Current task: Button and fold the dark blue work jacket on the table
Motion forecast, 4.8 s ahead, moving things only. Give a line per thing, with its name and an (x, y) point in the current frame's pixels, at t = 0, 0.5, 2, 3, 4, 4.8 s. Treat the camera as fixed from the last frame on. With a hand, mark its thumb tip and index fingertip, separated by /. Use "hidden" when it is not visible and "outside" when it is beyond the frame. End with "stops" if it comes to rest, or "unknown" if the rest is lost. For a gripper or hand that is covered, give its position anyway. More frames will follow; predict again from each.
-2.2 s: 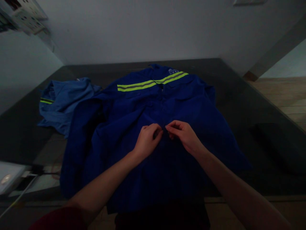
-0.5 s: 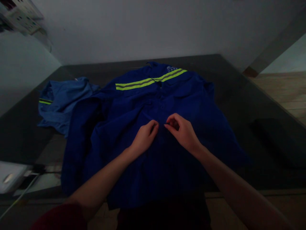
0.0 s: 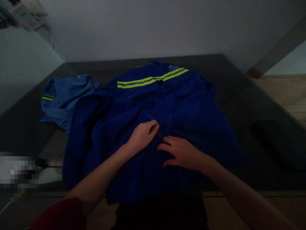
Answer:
left hand: (159, 127)/(158, 131) (160, 132)/(159, 137) (170, 142)/(166, 145) (168, 138)/(166, 139) (165, 140)/(168, 142) (166, 139)/(169, 141)
right hand: (163, 168)/(158, 151) (171, 150)/(163, 146) (173, 136)/(173, 135) (175, 137)/(169, 135) (172, 140)/(174, 140) (173, 137)/(173, 141)

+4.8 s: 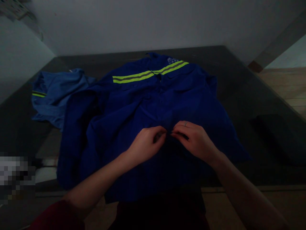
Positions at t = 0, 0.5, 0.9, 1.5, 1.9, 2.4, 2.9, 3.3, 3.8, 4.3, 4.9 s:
left hand: (164, 136)/(168, 138) (169, 132)/(163, 141) (168, 130)/(162, 141) (168, 131)/(163, 139) (168, 134)/(164, 141) (171, 139)/(165, 142) (170, 139)/(164, 143) (169, 133)/(165, 140) (170, 134)/(168, 139) (169, 133)/(167, 136) (168, 132)/(167, 135)
right hand: (172, 133)/(172, 137) (169, 136)/(169, 140) (170, 135)/(168, 138) (170, 130)/(171, 133) (169, 134)/(170, 135) (171, 132)/(173, 138) (169, 133)/(173, 141) (173, 129)/(174, 135) (165, 143)/(170, 137) (170, 133)/(172, 138) (173, 131)/(173, 137)

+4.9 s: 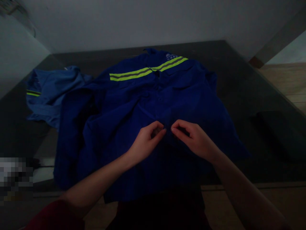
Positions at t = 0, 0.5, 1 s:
left hand: (166, 131)/(165, 134) (166, 132)/(166, 132) (165, 140)/(163, 138)

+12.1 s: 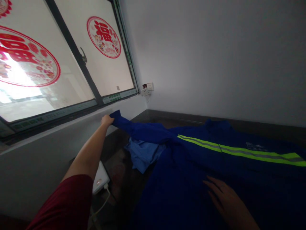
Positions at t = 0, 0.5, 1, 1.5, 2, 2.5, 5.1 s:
dark blue work jacket with reflective stripe: (215, 195) (220, 201) (226, 210) (226, 210) (216, 195) (222, 195) (228, 214)
right hand: (209, 192)/(203, 183) (211, 191)/(202, 182) (217, 196)/(209, 186) outside outside outside unknown

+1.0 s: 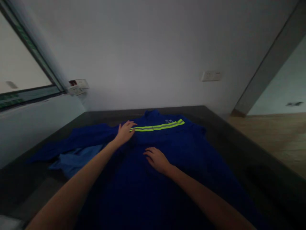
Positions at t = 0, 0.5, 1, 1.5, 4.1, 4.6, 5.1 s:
dark blue work jacket with reflective stripe: (155, 163) (155, 163) (153, 160) (155, 157) (161, 167) (160, 171) (160, 171)
left hand: (131, 129)/(134, 125) (177, 137)/(176, 131) (176, 137)/(176, 131) (176, 137)/(176, 129) outside unknown
right hand: (148, 158)/(144, 155) (211, 135)/(210, 135) (199, 129)/(200, 128) (210, 108)/(208, 109) unknown

